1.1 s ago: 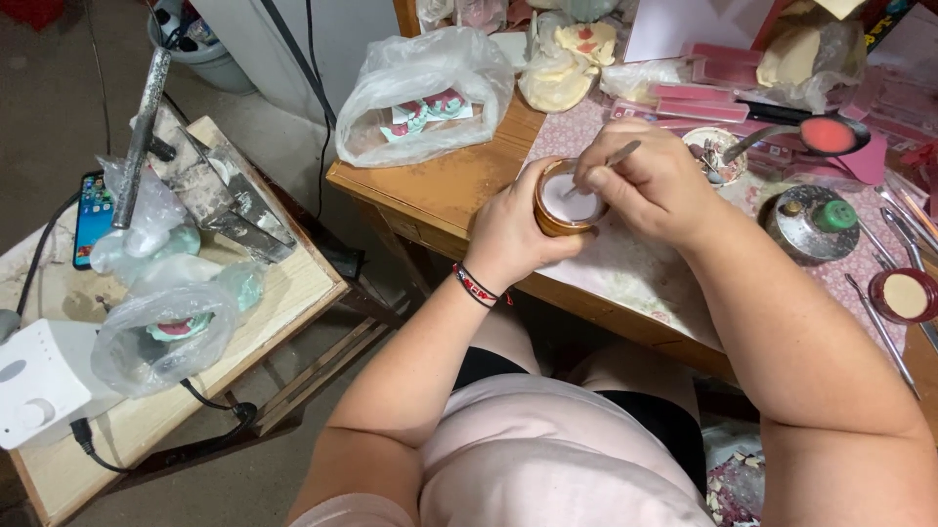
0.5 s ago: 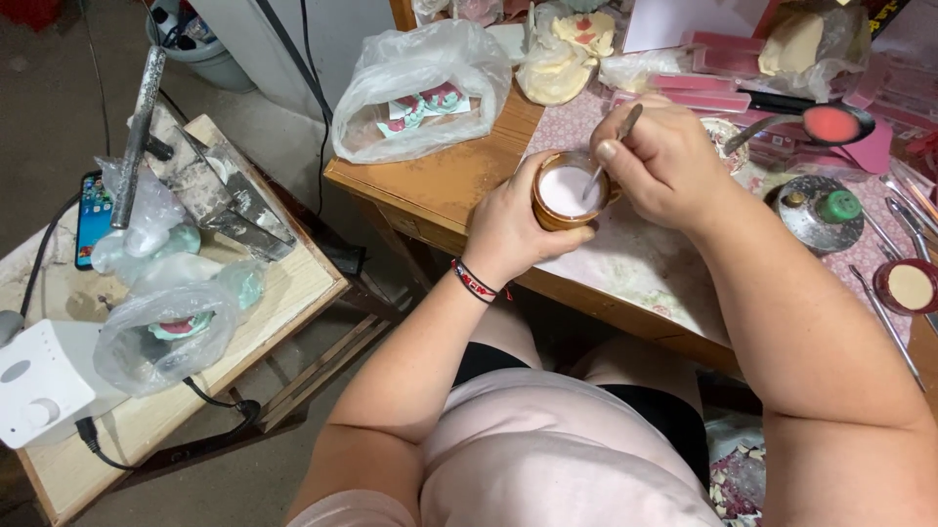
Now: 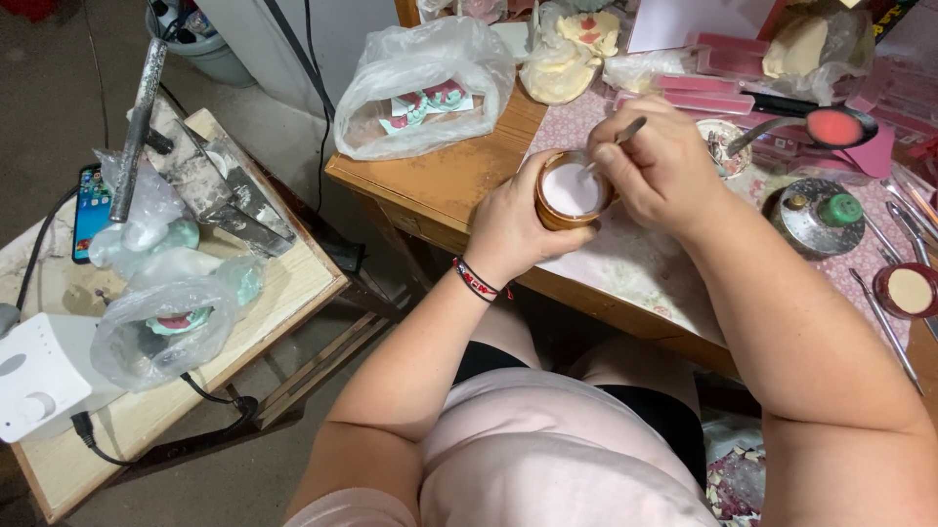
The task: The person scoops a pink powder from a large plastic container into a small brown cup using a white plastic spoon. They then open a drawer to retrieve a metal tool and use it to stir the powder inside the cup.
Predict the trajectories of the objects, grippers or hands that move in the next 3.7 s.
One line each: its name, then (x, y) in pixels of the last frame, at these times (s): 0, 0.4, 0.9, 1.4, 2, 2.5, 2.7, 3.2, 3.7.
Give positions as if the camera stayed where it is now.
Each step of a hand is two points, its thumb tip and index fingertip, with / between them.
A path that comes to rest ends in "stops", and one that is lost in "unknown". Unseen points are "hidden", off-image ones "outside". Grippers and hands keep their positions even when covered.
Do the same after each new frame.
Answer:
small brown cup: (572, 192) (572, 192) (571, 194) (570, 197) (586, 191) (574, 188) (552, 166) (524, 132) (570, 168)
thin metal spatula: (611, 146) (611, 148) (603, 166) (618, 164) (707, 244) (629, 253) (727, 225) (642, 204) (699, 244)
left hand: (585, 239)/(558, 156) (584, 240)/(558, 157) (581, 240)/(559, 157) (591, 233)/(557, 156) (605, 235)/(575, 155) (597, 238)/(566, 150) (577, 216)/(541, 134) (547, 176)/(515, 95) (636, 370)/(613, 225)
right hand: (597, 152)/(593, 155) (597, 151)/(594, 157) (587, 165)/(581, 174) (616, 152)/(606, 163) (690, 245)/(704, 237) (650, 273)/(641, 266) (690, 252)/(691, 212) (654, 220)/(643, 208) (855, 365)/(887, 270)

